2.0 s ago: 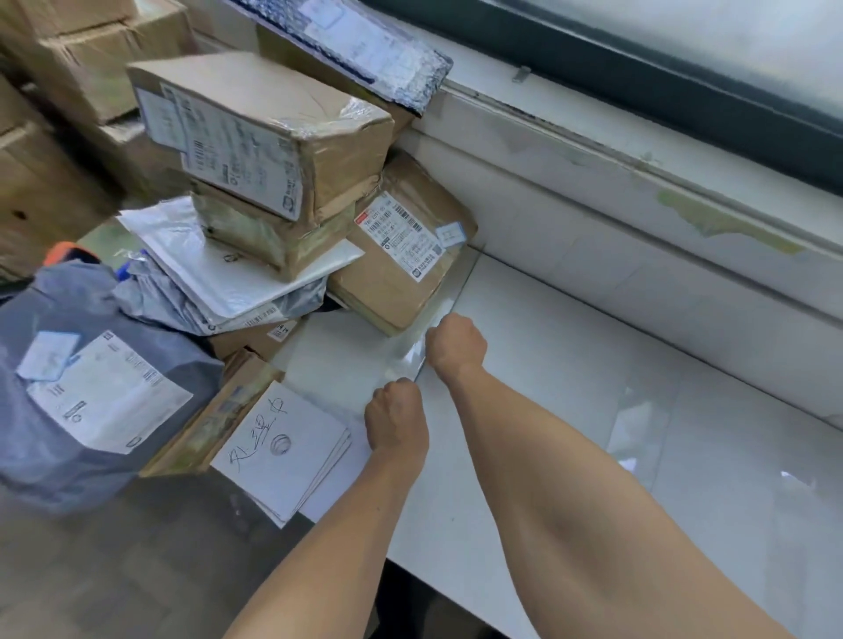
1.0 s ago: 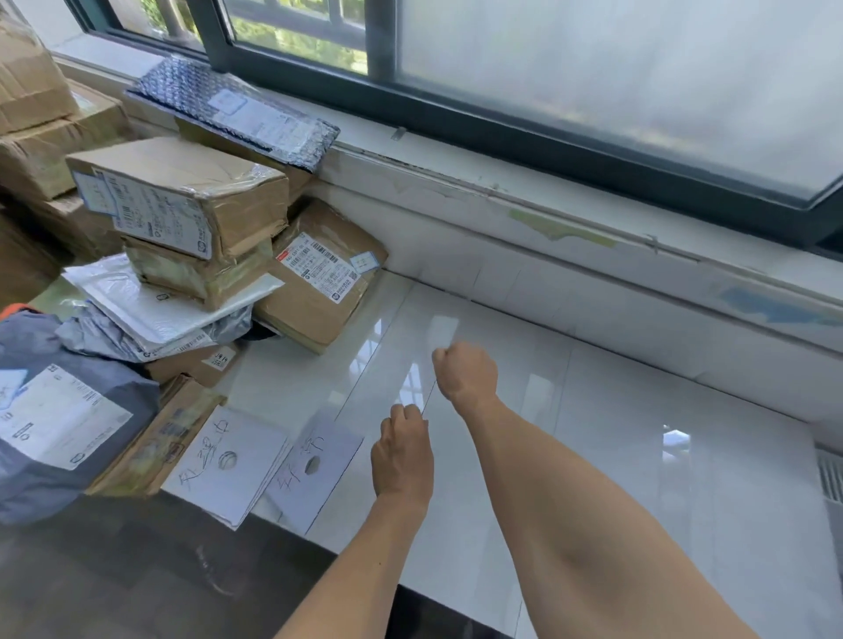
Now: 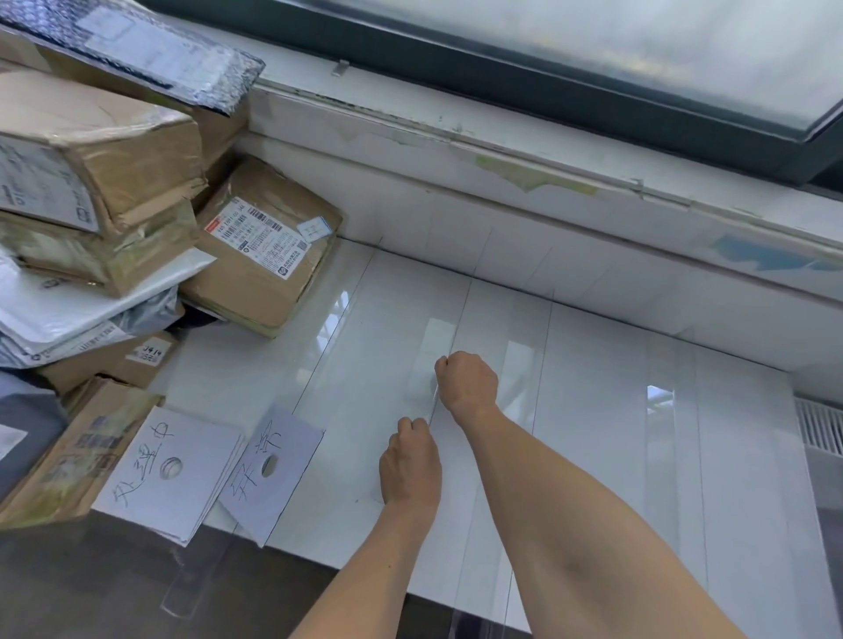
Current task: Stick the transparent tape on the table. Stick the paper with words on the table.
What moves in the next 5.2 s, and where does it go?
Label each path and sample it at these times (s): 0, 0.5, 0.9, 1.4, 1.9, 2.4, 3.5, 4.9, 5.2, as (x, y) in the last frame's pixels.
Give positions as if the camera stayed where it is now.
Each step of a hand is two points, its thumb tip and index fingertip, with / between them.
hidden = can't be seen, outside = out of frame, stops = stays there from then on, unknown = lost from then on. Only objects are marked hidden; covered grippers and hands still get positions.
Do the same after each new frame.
clear plastic strip: (508, 419) (508, 419) (508, 419) (517, 457) (548, 466) (547, 468) (544, 432) stops
white paper card marked 异常: (269, 466) (269, 466) (269, 466) (269, 466) (269, 466) (269, 466) (286, 465) (411, 291) (413, 288)
left hand: (418, 432)/(422, 430) (422, 429)/(424, 426) (463, 415)/(454, 409) (526, 455)/(526, 446) (559, 465)/(562, 463) (565, 466)/(564, 460) (258, 425)/(247, 427) (383, 262)/(371, 262) (392, 265)/(384, 261)
right hand: (458, 368)/(454, 385) (461, 373)/(454, 383) (499, 344)/(501, 365) (554, 386)/(555, 395) (589, 391)/(588, 400) (589, 394)/(589, 402) (301, 427)/(325, 437) (444, 308)/(438, 312) (429, 303)/(424, 306)

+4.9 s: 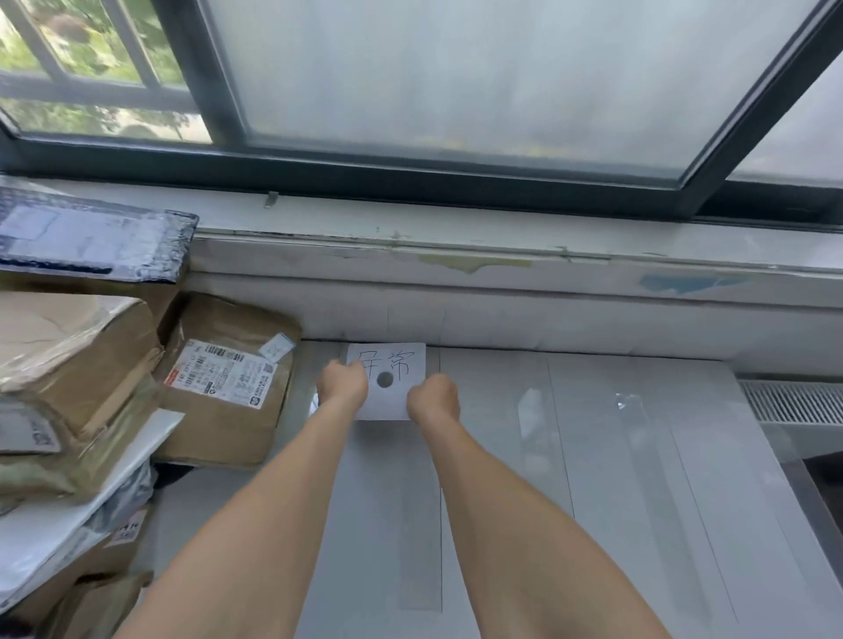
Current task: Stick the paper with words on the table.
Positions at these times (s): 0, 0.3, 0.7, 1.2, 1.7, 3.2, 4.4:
clear plastic strip: (312, 415) (312, 415) (312, 415) (301, 445) (297, 450) (285, 461) (285, 461)
white paper card marked 处理中: outside outside outside outside outside outside (192, 581)
left hand: (352, 365)/(340, 364) (361, 363)/(351, 358) (351, 373)/(348, 357) (316, 425)/(324, 425) (304, 417)/(318, 429) (155, 551)/(164, 534) outside
right hand: (422, 395)/(418, 401) (406, 391)/(402, 396) (398, 387)/(399, 391) (329, 397)/(320, 404) (326, 405)/(322, 402) (223, 465)/(229, 484) (226, 569)/(224, 554)

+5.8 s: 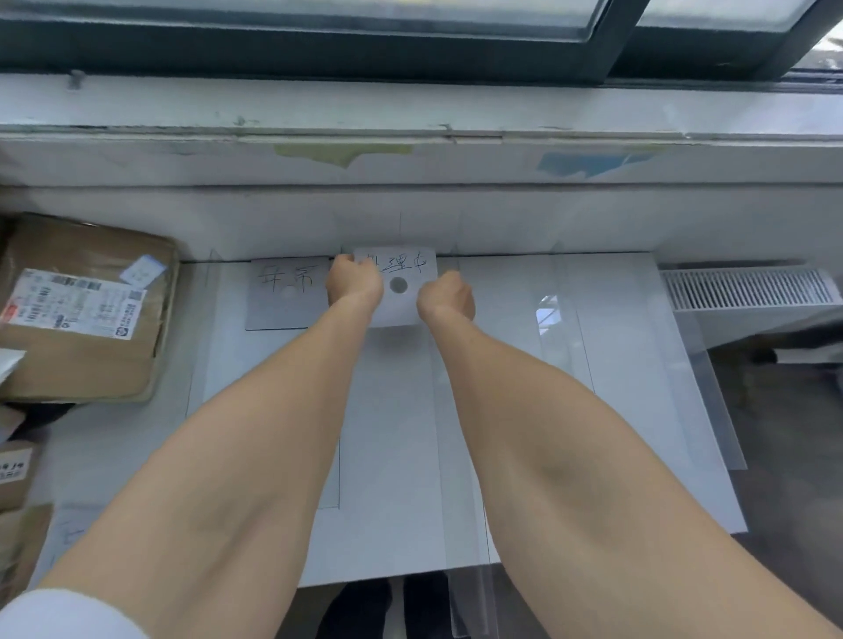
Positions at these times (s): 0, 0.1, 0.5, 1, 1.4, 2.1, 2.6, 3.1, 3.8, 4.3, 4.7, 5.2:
white paper card marked 已完成: (63, 538) (63, 538) (63, 538) (63, 538) (91, 534) (138, 527) (130, 520) (127, 525) (136, 476) (326, 328) (455, 308) (499, 289)
left hand: (359, 262)/(355, 259) (360, 261)/(356, 257) (365, 269)/(360, 262) (318, 264)/(321, 266) (132, 341)/(123, 331) outside/(32, 628) outside (48, 607)/(25, 625) (58, 563)/(73, 555) (264, 376)/(254, 359) (416, 320)/(411, 312) (472, 287)/(474, 285)
right hand: (437, 287)/(438, 288) (434, 285)/(435, 287) (424, 283)/(433, 281) (383, 267)/(386, 270) (188, 323)/(202, 313) (93, 541)/(87, 524) (69, 541)/(83, 517) (111, 520)/(118, 497) (136, 470)/(131, 472) (378, 340)/(368, 332) (526, 324)/(513, 318) (573, 301)/(555, 298)

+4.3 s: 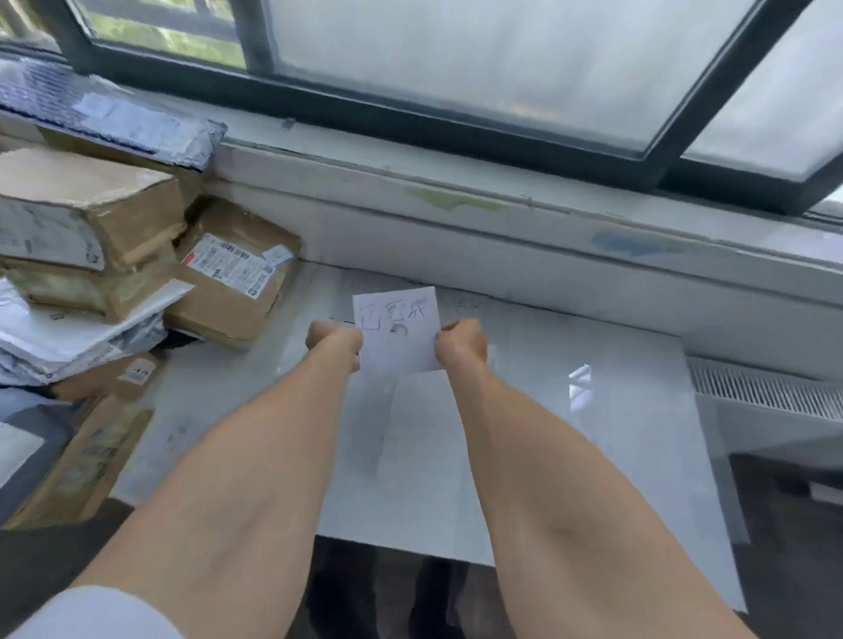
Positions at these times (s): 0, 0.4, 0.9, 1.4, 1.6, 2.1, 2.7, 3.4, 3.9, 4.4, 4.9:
white paper card marked 已完成: (398, 331) (508, 341) (547, 337) (537, 337) (536, 338) (532, 335) (545, 336) stops
white paper card marked 待处理: (155, 461) (155, 461) (155, 461) (155, 461) (155, 461) (155, 461) (155, 461) (179, 462) (191, 439) (360, 344) (573, 333)
left hand: (355, 344)/(349, 332) (475, 335)/(471, 330) (523, 325)/(523, 325) (536, 333)/(524, 326) (534, 337)/(524, 326) (531, 310)/(536, 301) (267, 358)/(273, 344) (134, 514)/(135, 509) (129, 478)/(129, 477) (307, 353)/(316, 347) (533, 322)/(536, 317)
right hand: (448, 338)/(440, 332) (564, 359)/(554, 354) (606, 355)/(591, 350) (574, 349)/(569, 344) (571, 351)/(567, 346) (568, 328)/(565, 315) (352, 334)/(341, 315) (206, 445)/(202, 435) (231, 407)/(228, 397) (415, 336)/(405, 339) (628, 345)/(615, 342)

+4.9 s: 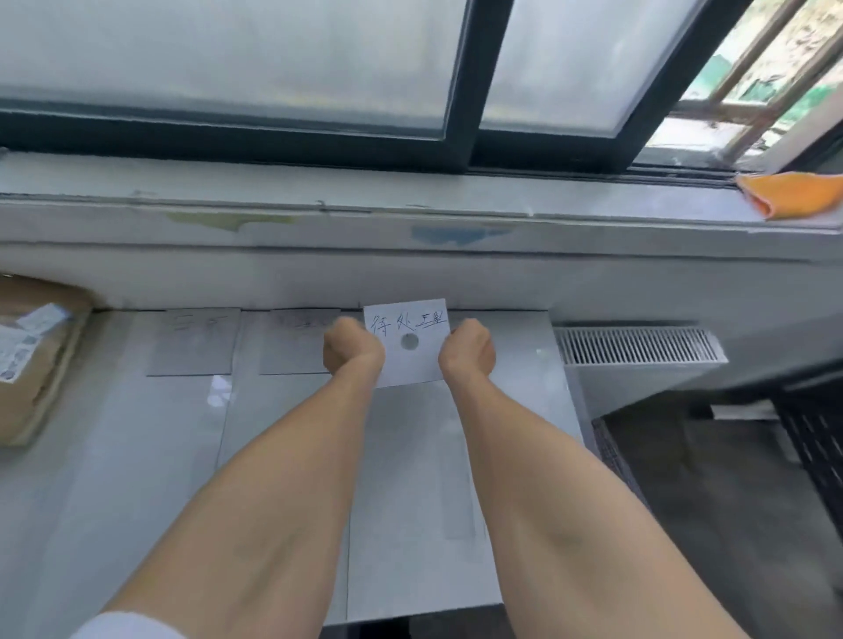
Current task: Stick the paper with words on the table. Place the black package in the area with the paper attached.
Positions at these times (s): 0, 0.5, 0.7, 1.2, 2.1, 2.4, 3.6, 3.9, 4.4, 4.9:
white paper card marked 待处理: (410, 341) (482, 336) (502, 331) (509, 338) stops
left hand: (356, 342)/(363, 333) (456, 324)/(452, 328) (481, 322)/(481, 327) (493, 329)/(485, 329) (263, 358)/(248, 347) (67, 407)/(51, 400) outside outside outside outside
right hand: (464, 344)/(453, 343) (537, 347)/(526, 343) (544, 345)/(539, 339) (539, 347)/(543, 336) (333, 348)/(333, 335) (169, 386)/(175, 369) outside outside outside outside

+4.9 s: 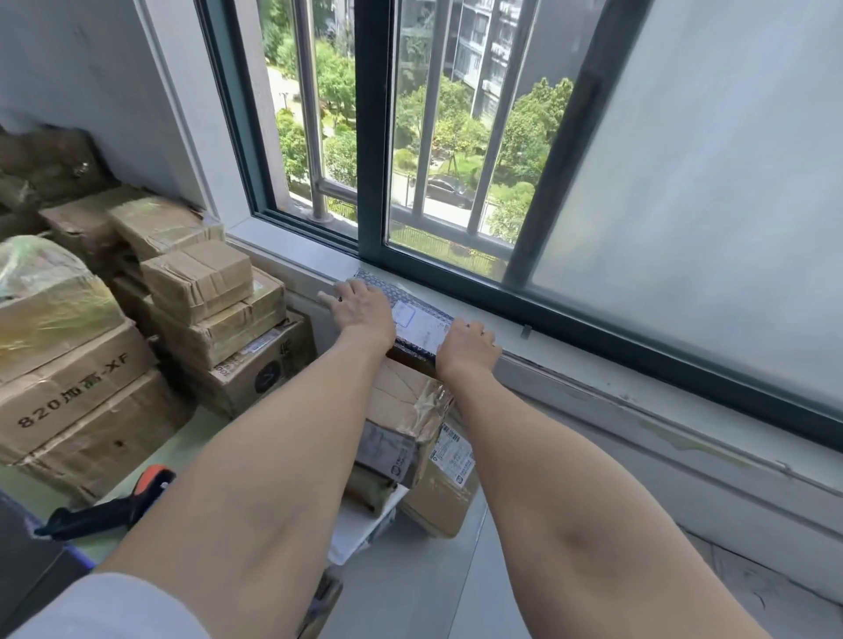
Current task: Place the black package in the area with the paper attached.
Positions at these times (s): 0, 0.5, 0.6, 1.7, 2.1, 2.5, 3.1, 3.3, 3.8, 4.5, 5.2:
black bubble mailer with white label: (406, 319) (423, 314) (433, 304) (585, 464) (601, 488) (618, 400) (611, 414) (618, 429) (639, 492) (660, 609) outside
left hand: (384, 318)/(363, 291) (373, 274)/(363, 240) (392, 270)/(356, 224) (595, 407)/(579, 395) (608, 464)/(611, 457) (597, 400)/(597, 396) (590, 414)/(587, 410) (602, 418)/(599, 413) (618, 488)/(619, 477) (637, 600)/(637, 587) outside
right hand: (451, 351)/(461, 329) (463, 340)/(496, 344) (464, 340)/(493, 348) (625, 495)/(624, 488) (640, 472)/(632, 465) (699, 413)/(709, 409) (666, 437)/(667, 431) (676, 452)/(676, 445) (694, 525)/(694, 515) outside/(725, 629) outside

